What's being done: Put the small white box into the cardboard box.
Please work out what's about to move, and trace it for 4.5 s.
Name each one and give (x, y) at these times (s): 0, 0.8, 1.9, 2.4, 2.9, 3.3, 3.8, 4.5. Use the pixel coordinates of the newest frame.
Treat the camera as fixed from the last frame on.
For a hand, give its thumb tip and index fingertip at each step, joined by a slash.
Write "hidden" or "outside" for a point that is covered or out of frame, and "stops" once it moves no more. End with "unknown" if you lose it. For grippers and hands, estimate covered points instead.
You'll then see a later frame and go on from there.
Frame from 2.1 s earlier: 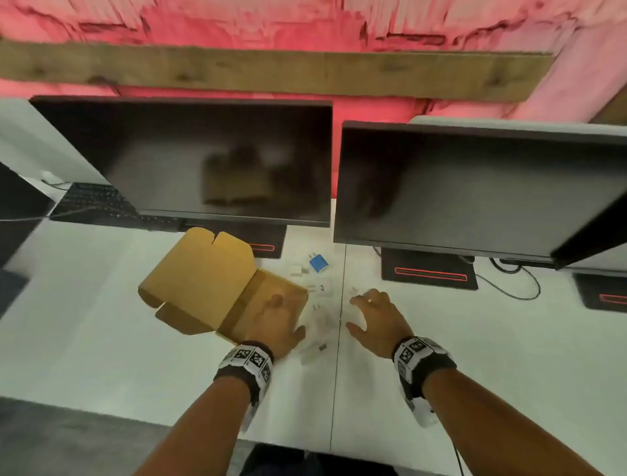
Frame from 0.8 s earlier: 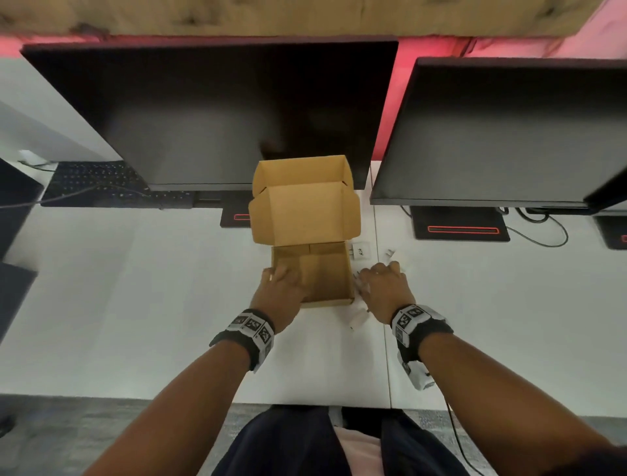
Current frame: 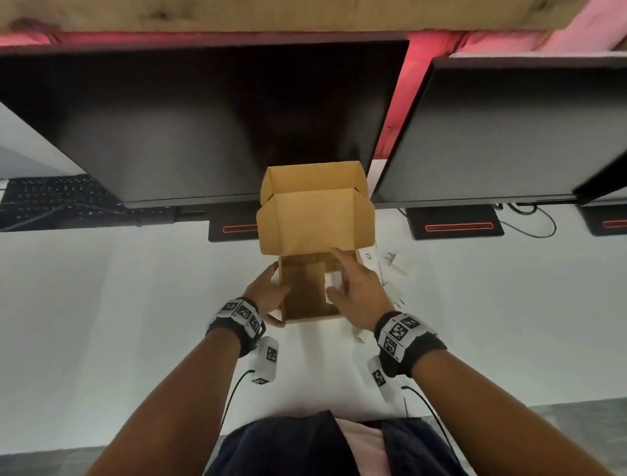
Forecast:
cardboard box with hinged lid: (317, 255) (319, 255) (317, 254) (318, 249) (318, 251) (300, 260) (286, 262) (288, 262)
small white charger box: (333, 282) hidden (345, 272) (347, 265) (314, 271) stops
white charger box with black marking: (369, 256) (369, 256) (369, 256) (369, 256) (372, 267) (374, 275) (377, 286) (364, 286)
left hand: (288, 289)/(284, 263) (290, 291)/(284, 265) (332, 278)/(333, 275) (335, 268)/(343, 260) (335, 288)/(332, 273) (328, 309)/(315, 272) (323, 308)/(304, 277) (335, 331)/(316, 286)
right hand: (330, 288)/(331, 251) (321, 302)/(322, 301) (359, 284)/(358, 282) (365, 284)/(362, 284) (384, 266)/(375, 250) (381, 278)/(371, 266) (373, 294)/(371, 274) (406, 284)/(407, 275)

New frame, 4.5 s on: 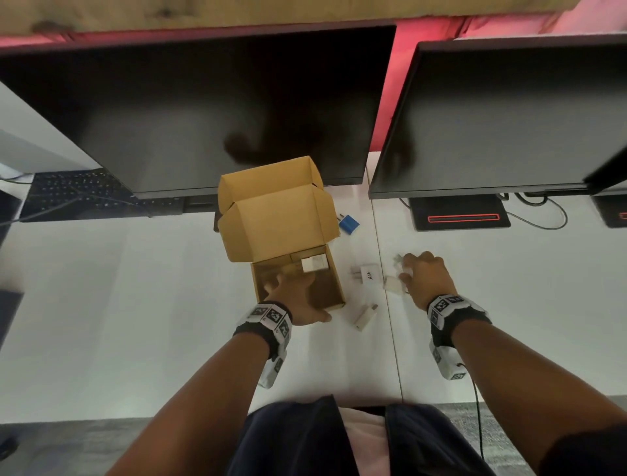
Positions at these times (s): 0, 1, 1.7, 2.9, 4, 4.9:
small white charger box: (404, 263) (313, 285) (326, 274) stops
small white charger box: (365, 317) (365, 317) (365, 317) (363, 289) (328, 293) (328, 293)
small white charger box: (394, 285) (394, 285) (394, 285) hidden (397, 286) (384, 268)
left hand: (332, 318)/(317, 275) (306, 291)/(314, 281) (320, 283)/(324, 271) (329, 275)/(329, 265) (319, 289)/(306, 288) (321, 281)/(319, 275)
right hand: (406, 274)/(408, 266) (336, 284)/(338, 269) (394, 294)/(400, 283) (358, 309)/(356, 276) (394, 298)/(396, 277) (383, 280)/(384, 263)

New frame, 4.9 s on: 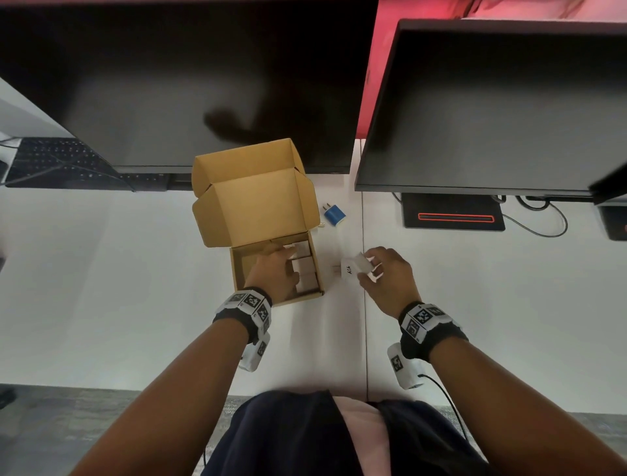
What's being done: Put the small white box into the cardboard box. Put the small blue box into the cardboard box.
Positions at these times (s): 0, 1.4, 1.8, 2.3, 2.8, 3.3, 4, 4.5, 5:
cardboard box with hinged lid: (268, 238) (275, 238) (275, 240) (271, 240) (270, 243) (271, 244) (256, 246) (252, 243) (269, 243)
small blue charger box: (334, 215) (334, 215) (334, 215) (334, 215) (334, 215) (334, 215) (334, 215) (333, 215) (345, 247)
small white charger box: (363, 263) hidden (243, 297) (250, 302) (245, 307) stops
white charger box with black marking: (349, 268) (349, 268) (348, 270) (347, 273) (279, 274) (252, 284) (242, 295) (241, 289) (251, 288)
left hand: (298, 271)/(297, 264) (250, 290)/(244, 266) (242, 299)/(250, 278) (247, 299)/(260, 294) (257, 299)/(262, 298) (248, 288)/(249, 273) (235, 293)/(249, 287) (231, 288)/(246, 280) (241, 285)/(256, 279)
right hand: (360, 276)/(363, 258) (269, 292)/(266, 297) (289, 256)/(294, 266) (346, 282)/(347, 262) (269, 281)/(277, 265) (264, 275)/(276, 273) (306, 237)/(310, 247) (345, 238)/(328, 218) (336, 261)/(345, 239)

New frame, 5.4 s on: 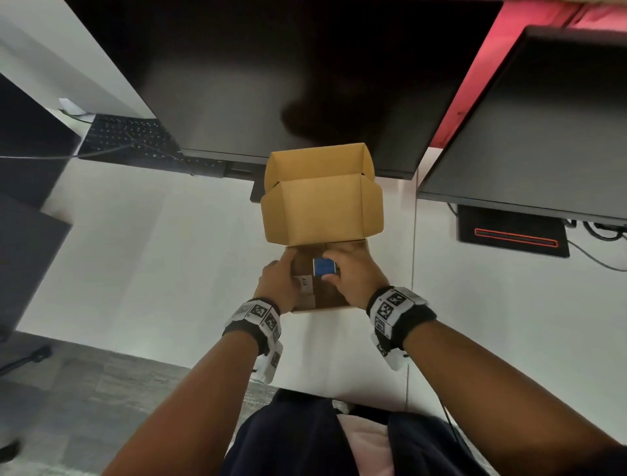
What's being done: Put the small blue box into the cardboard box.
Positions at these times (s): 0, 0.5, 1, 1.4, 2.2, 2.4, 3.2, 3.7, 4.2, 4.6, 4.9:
cardboard box with hinged lid: (326, 241) (326, 241) (312, 240) stops
small blue charger box: (324, 266) (303, 267) (293, 264) (292, 265) stops
tiny white charger cube: hidden hidden hidden hidden (333, 259) (322, 269) (326, 292) stops
left hand: (293, 279)/(302, 254) (291, 278)/(305, 266) (288, 264)/(288, 265) (286, 265)/(286, 263) (294, 270)/(291, 269) stops
right hand: (323, 275)/(324, 257) (312, 264)/(308, 264) (354, 248)/(354, 253) (377, 244)/(359, 226) (329, 270)/(340, 266) (323, 278)/(328, 274) (338, 290)/(317, 279) (330, 296)/(324, 287) (321, 284)/(324, 288) (324, 292)/(326, 290) (320, 287)/(329, 286)

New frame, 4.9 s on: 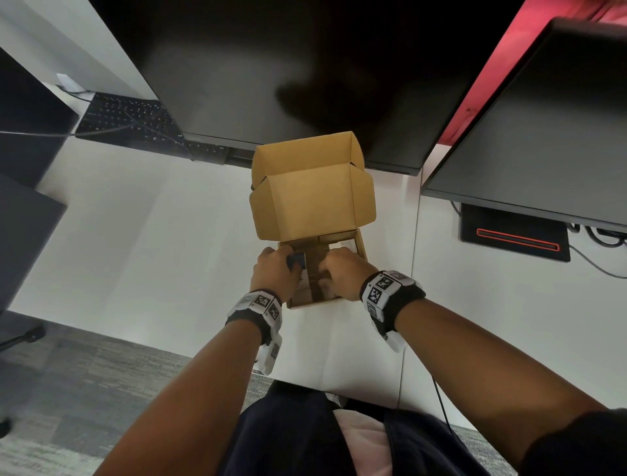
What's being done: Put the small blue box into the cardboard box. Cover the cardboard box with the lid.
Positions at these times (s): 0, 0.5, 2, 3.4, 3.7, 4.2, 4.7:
cardboard box with hinged lid: (317, 234) (317, 236) (347, 271) (393, 255) (395, 251) (398, 236) (400, 233)
left hand: (295, 260)/(294, 258) (239, 215)/(261, 216) (309, 256)/(304, 247) (357, 270)/(358, 234) (357, 267)/(370, 239) (365, 261)/(371, 239) (370, 259)/(374, 235)
right hand: (319, 280)/(328, 280) (380, 181)/(368, 189) (383, 262)/(389, 270) (417, 282)/(422, 284) (427, 281)/(431, 274) (427, 275)/(426, 253) (423, 268)/(427, 253)

